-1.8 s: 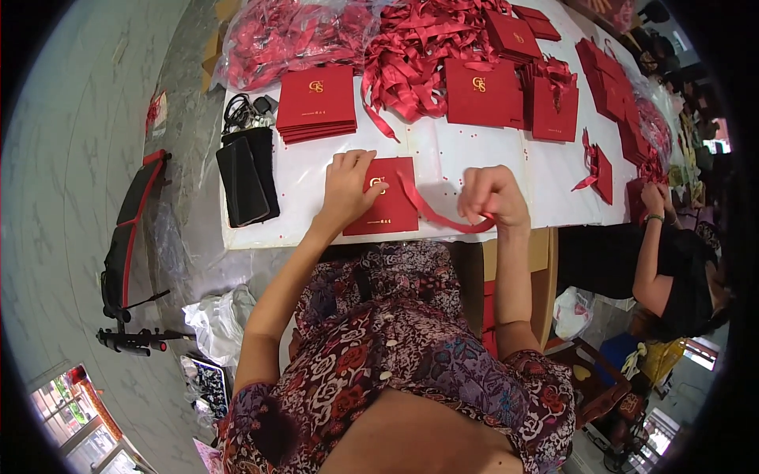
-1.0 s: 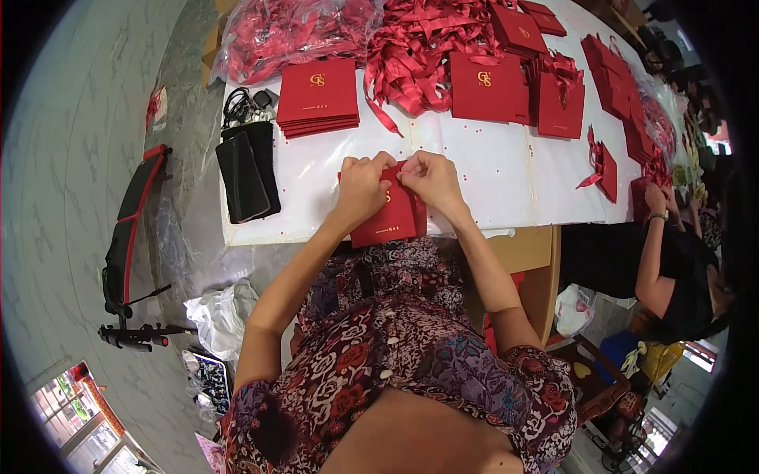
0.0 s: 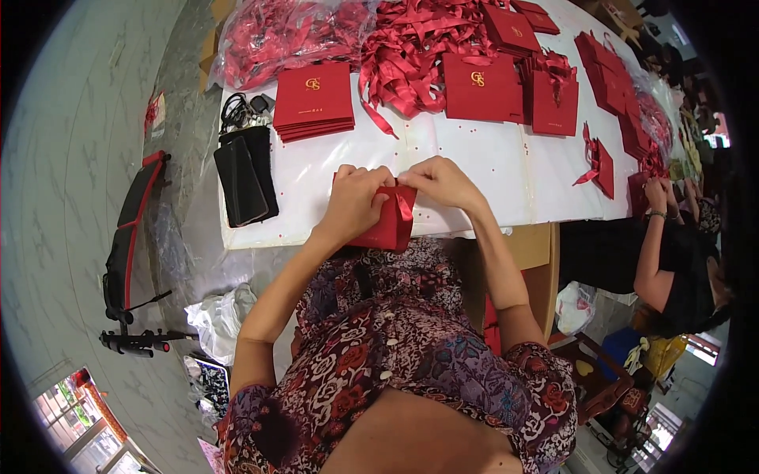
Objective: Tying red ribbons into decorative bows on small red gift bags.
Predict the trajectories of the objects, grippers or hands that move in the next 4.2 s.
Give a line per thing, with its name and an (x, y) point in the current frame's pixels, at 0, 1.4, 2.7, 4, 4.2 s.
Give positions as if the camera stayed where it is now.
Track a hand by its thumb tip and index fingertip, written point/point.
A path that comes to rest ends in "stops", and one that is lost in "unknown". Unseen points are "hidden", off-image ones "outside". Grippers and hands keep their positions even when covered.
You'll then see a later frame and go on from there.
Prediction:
red gift bag with gold logo: (377, 216) (382, 196) (387, 206) (387, 215) (382, 217)
red satin ribbon: (404, 204) (405, 197) (424, 178) (408, 222) (406, 220)
left hand: (385, 196)/(390, 187) (388, 216)/(387, 212) (365, 181)/(364, 170) (382, 193)/(382, 186) (378, 186)/(377, 180)
right hand: (400, 182)/(414, 190) (417, 168)/(424, 174) (378, 183)/(384, 178) (385, 180)/(382, 183) (380, 174)/(376, 177)

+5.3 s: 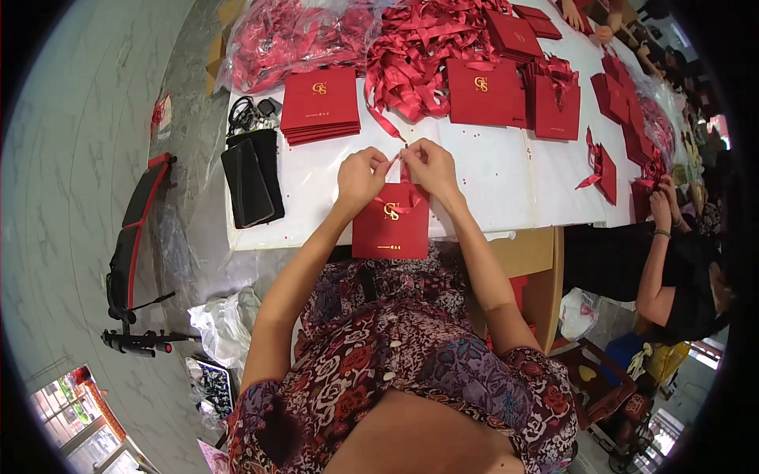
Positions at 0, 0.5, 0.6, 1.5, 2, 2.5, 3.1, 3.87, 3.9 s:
red gift bag with gold logo: (390, 220) (392, 218) (392, 199) (376, 208) (379, 198) (379, 197) (382, 199) (386, 209) (384, 210)
red satin ribbon: (403, 199) (406, 202) (405, 191) (380, 152) (375, 136) (383, 136) (383, 136) (377, 143) (376, 143)
red satin ribbon: (376, 114) (376, 114) (376, 114) (376, 114) (389, 120) (397, 136) (439, 193) (426, 152) (425, 151)
left hand: (387, 164)/(382, 162) (386, 165)/(380, 155) (377, 170)/(368, 156) (369, 237)/(370, 197) (400, 205)/(396, 168) (411, 168)/(415, 163) (389, 183)/(386, 159) (387, 177)/(390, 169) (387, 178)/(391, 170)
right hand: (402, 153)/(409, 155) (402, 156)/(402, 160) (418, 143)/(415, 150) (413, 128)/(414, 133) (416, 146)/(421, 144) (419, 160)/(418, 152) (425, 173)/(420, 168) (400, 175)/(408, 175) (400, 175)/(409, 174)

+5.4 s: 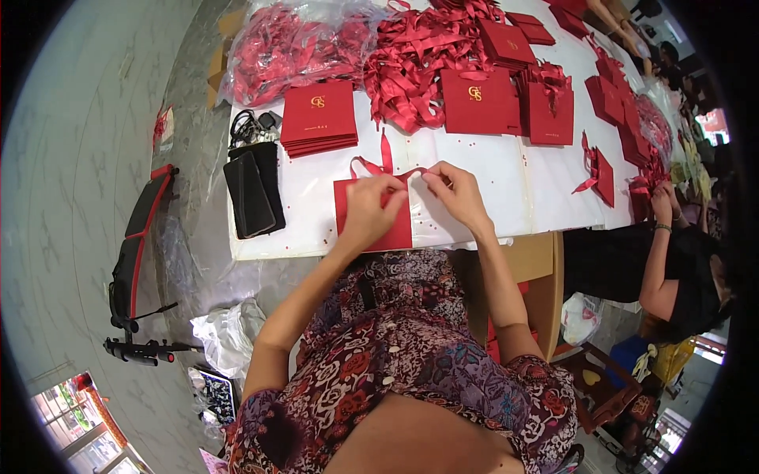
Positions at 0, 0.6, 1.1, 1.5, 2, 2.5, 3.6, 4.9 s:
red gift bag with gold logo: (374, 214) (374, 214) (376, 213) (385, 214) (391, 222) (403, 215) (395, 220) (386, 231)
red satin ribbon: (375, 160) (375, 160) (375, 160) (386, 157) (390, 164) (384, 161) (390, 163) (388, 157)
red satin ribbon: (414, 173) (401, 182) (385, 183) (404, 183) (421, 185) (418, 175) (404, 225) (392, 211)
left hand: (403, 193)/(400, 181) (384, 205)/(384, 209) (371, 190)/(361, 175) (371, 193)/(366, 170) (370, 192)/(373, 180) (367, 189)/(370, 183) (383, 197)/(387, 191) (374, 176)/(370, 168)
right hand: (426, 179)/(428, 180) (417, 182)/(424, 167) (398, 199)/(399, 193) (385, 190)/(391, 186) (380, 196)/(388, 196) (383, 197)/(393, 200) (392, 185)/(391, 188) (383, 180)/(393, 175)

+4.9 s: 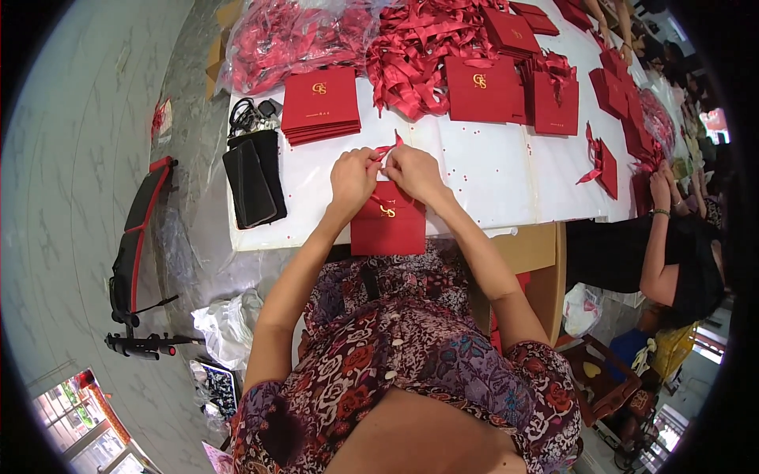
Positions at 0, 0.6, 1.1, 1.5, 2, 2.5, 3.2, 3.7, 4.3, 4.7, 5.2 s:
red gift bag with gold logo: (389, 219) (387, 208) (396, 194) (394, 197) (458, 101) (481, 97) (481, 104) stops
red gift bag with gold logo: (320, 97) (320, 97) (320, 97) (320, 97) (320, 97) (319, 100) (371, 178) (386, 199) stops
red satin ribbon: (391, 145) (389, 142) (400, 143) (395, 126) hidden hidden hidden hidden hidden hidden hidden
red satin ribbon: (395, 199) (400, 187) (405, 181) (398, 160) (466, 72) (487, 73) (488, 80) stops
red satin ribbon: hidden hidden hidden hidden hidden hidden hidden (391, 152) (399, 159) (400, 168) (361, 173)
red satin ribbon: hidden hidden hidden hidden hidden hidden hidden (420, 137) (416, 129) (415, 125) (441, 141)
left hand: (377, 164)/(373, 156) (387, 155)/(383, 153) (389, 199)/(377, 166) (389, 199)/(374, 171) (394, 156)/(379, 132) (335, 136)/(334, 100) (374, 206)/(388, 187) (397, 166)/(399, 168) (390, 163)/(395, 164) (387, 150)/(393, 154) (334, 155)/(344, 154)
right hand: (386, 168)/(396, 163) (393, 151)/(391, 149) (417, 121)/(415, 123) (428, 121)/(427, 114) (483, 124)/(491, 111) (499, 108)/(514, 99) (422, 133)/(427, 127) (417, 178)/(420, 173) (400, 142)/(400, 147) (397, 156)/(402, 161) (466, 128)/(469, 132)

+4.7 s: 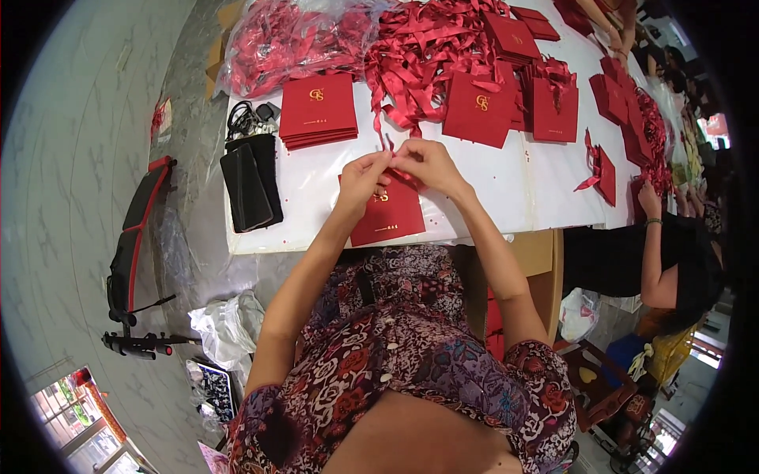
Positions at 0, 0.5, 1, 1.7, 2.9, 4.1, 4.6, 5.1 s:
red satin ribbon: (397, 173) (359, 178) (410, 195) (414, 184) (389, 178) (405, 202) (406, 179) (405, 170)
red satin ribbon: (413, 130) (439, 146) (464, 172) stops
left hand: (384, 155)/(390, 158) (332, 159)/(341, 159) (404, 176)/(409, 176) (389, 189)/(381, 169) (385, 192)/(384, 176) (386, 178)/(375, 172) (409, 201)/(406, 194) (387, 195)/(386, 187)
right hand: (394, 162)/(399, 166) (464, 133)/(467, 138) (408, 167)/(405, 167) (405, 179)/(407, 174) (393, 184)/(401, 178) (418, 214)/(420, 214) (409, 166)/(413, 174) (385, 207)/(389, 187)

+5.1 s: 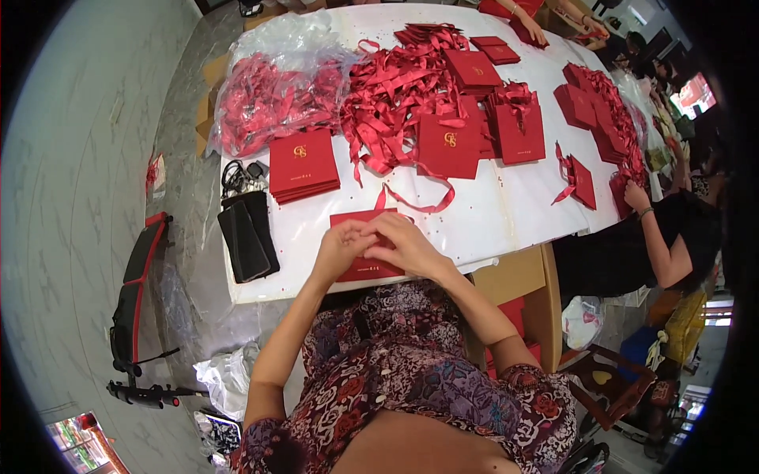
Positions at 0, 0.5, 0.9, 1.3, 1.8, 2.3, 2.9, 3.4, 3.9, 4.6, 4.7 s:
red gift bag with gold logo: (368, 245) (368, 244) (383, 254) (385, 253) (390, 255) (389, 255) (386, 259) (384, 260) (382, 264) (376, 249) (373, 235)
red satin ribbon: (387, 213) (386, 209) (423, 227) (424, 224) (416, 224) (404, 213) (401, 263) (396, 244) (394, 244) (399, 242) (401, 233)
left hand: (373, 238)/(371, 231) (354, 232)/(343, 210) (366, 240)/(357, 221) (362, 238)/(357, 226) (360, 232)/(363, 230) (367, 230)/(368, 226) (376, 238)/(372, 231) (370, 239)/(365, 233) (370, 218)/(360, 216) (360, 221)/(349, 206) (352, 235)/(342, 216)
right hand: (371, 248)/(373, 230) (383, 228)/(385, 223) (376, 231)/(379, 226) (379, 235)/(383, 231) (377, 238)/(383, 237) (377, 235)/(383, 230) (380, 228)/(380, 229) (378, 197)/(380, 202) (394, 210)/(407, 211) (392, 206)/(391, 213) (405, 192)/(401, 200)

